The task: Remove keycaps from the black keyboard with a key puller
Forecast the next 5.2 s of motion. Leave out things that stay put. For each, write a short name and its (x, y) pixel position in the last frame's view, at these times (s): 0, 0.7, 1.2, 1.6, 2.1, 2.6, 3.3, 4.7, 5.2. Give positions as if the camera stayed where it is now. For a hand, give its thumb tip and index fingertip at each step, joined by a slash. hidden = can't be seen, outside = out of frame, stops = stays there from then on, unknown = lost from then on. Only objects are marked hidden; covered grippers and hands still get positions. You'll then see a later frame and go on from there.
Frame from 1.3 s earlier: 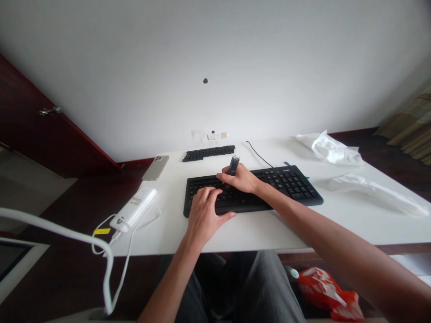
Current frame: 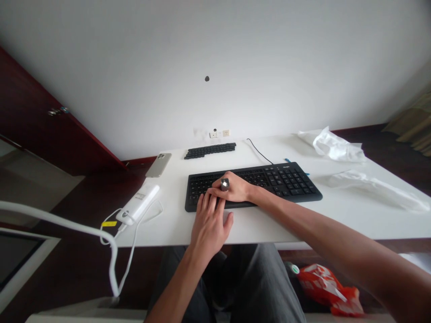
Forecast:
black key puller: (224, 186) (223, 171) (225, 169) (228, 164) (240, 157) (244, 153) (245, 156) stops
black keycap: hidden hidden hidden hidden hidden (210, 175) (210, 157) (204, 155) (204, 154)
left hand: (230, 213)/(225, 195) (235, 211)/(226, 190) (235, 211)/(226, 189) (235, 211)/(227, 187) (226, 203)/(221, 184) (216, 173)/(219, 170) (209, 158)/(211, 157) (204, 157)/(206, 154) (204, 154)/(207, 153)
right hand: (211, 191)/(225, 194) (209, 179)/(224, 187) (209, 177)/(224, 186) (212, 171)/(227, 180) (224, 159)/(240, 166) stops

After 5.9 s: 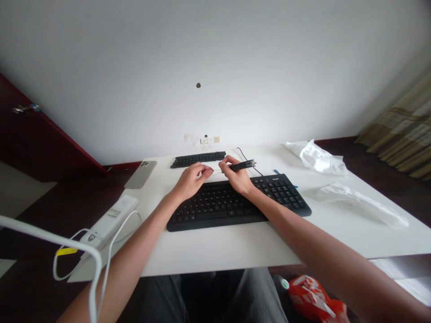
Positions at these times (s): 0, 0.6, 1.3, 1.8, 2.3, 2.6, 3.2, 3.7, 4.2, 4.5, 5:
black key puller: (239, 166) (236, 165) (232, 166) (230, 168) (224, 166) (230, 167) (227, 169) (224, 173) (222, 176) (219, 186) (219, 185)
left hand: (212, 170)/(214, 171) (207, 174)/(208, 177) (206, 175)/(205, 175) (210, 177)/(213, 178) (212, 180)/(211, 177) (212, 181)/(209, 178) (223, 219)/(218, 204) (228, 225)/(218, 207) (227, 225)/(215, 206) (227, 225)/(216, 210) (221, 225)/(216, 213)
right hand: (219, 163)/(225, 170) (219, 159)/(223, 171) (222, 156)/(219, 169) (214, 168)/(219, 173) (215, 165)/(218, 170) (215, 165)/(219, 173) (214, 168)/(224, 180) (211, 172)/(222, 184) (209, 181)/(219, 191) (205, 194)/(221, 200) (205, 199)/(218, 204)

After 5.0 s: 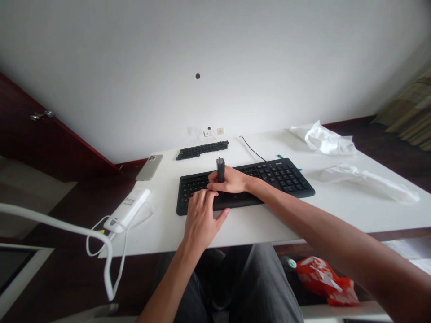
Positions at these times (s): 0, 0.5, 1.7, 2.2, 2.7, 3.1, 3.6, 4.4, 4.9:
black key puller: (221, 170) (214, 177) (215, 163) (235, 146) (233, 148) (233, 148) (234, 151) stops
black keycap: hidden hidden hidden hidden (219, 193) (201, 153) (202, 157) (202, 159) (199, 155)
left hand: (225, 208)/(220, 197) (226, 212)/(223, 193) (228, 212)/(222, 189) (225, 209)/(220, 185) (224, 191)/(226, 190) (206, 155)/(205, 154) (206, 158)/(205, 158) (197, 158)/(206, 160) (194, 161)/(203, 155)
right hand: (209, 185)/(221, 189) (204, 189)/(216, 194) (203, 173)/(218, 181) (221, 152)/(233, 162) (220, 154)/(233, 162) (221, 153)/(233, 162) (220, 156)/(234, 162) stops

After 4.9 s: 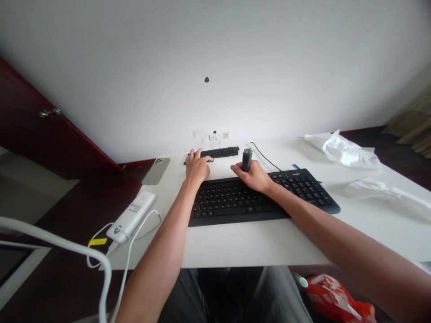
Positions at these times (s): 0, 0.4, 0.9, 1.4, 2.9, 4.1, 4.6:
black key puller: (246, 161) (246, 161) (247, 161) (254, 162) (249, 165) (242, 167) (247, 174)
left hand: (204, 167)/(213, 161) (203, 167)/(212, 160) (201, 167)/(211, 159) (212, 162)/(219, 156) (253, 221)/(243, 202) (250, 218)/(240, 202) (250, 218)/(239, 207)
right hand: (232, 167)/(248, 173) (232, 167)/(247, 174) (232, 167)/(247, 174) (238, 159)/(237, 173) (237, 164)/(245, 171) (231, 170)/(240, 175) (232, 179)/(244, 187)

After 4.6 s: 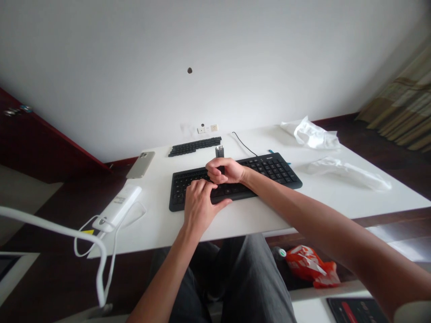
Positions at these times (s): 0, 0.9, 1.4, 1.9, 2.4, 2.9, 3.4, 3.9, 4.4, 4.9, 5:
black key puller: (220, 159) (207, 163) (203, 163) (197, 165) (198, 163) (203, 159) (231, 154) (254, 149) (252, 147) (248, 151) (248, 154)
left hand: (227, 199)/(217, 190) (228, 208)/(222, 188) (229, 207)/(222, 187) (228, 207)/(219, 186) (229, 207)/(218, 185) (230, 206)/(219, 184) (228, 207)/(218, 182) (220, 189)/(221, 184) stops
right hand: (207, 165)/(218, 171) (197, 168)/(211, 174) (194, 170)/(208, 176) (193, 173)/(201, 179) (195, 172)/(200, 178) (197, 167)/(203, 169) (219, 153)/(229, 160) (239, 143)/(248, 153) (239, 141)/(245, 153) (245, 138)/(235, 153) (243, 141)/(232, 159)

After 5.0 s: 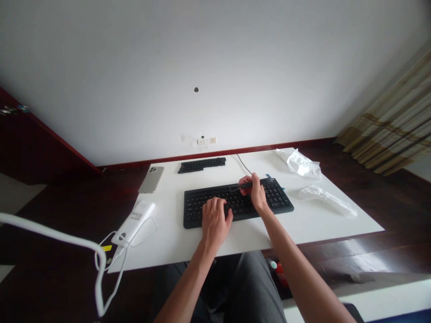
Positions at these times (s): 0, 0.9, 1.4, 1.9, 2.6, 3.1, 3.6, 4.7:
black key puller: (255, 183) (248, 197) (249, 201) (248, 199) (243, 197) (243, 196) (241, 189) (237, 186)
right hand: (251, 172)/(241, 185) (237, 194)/(234, 201) (236, 197)/(234, 205) (236, 195)/(232, 204) (231, 202)/(233, 207) (226, 197)/(231, 207) (226, 191)/(233, 205) (226, 188)/(232, 201)

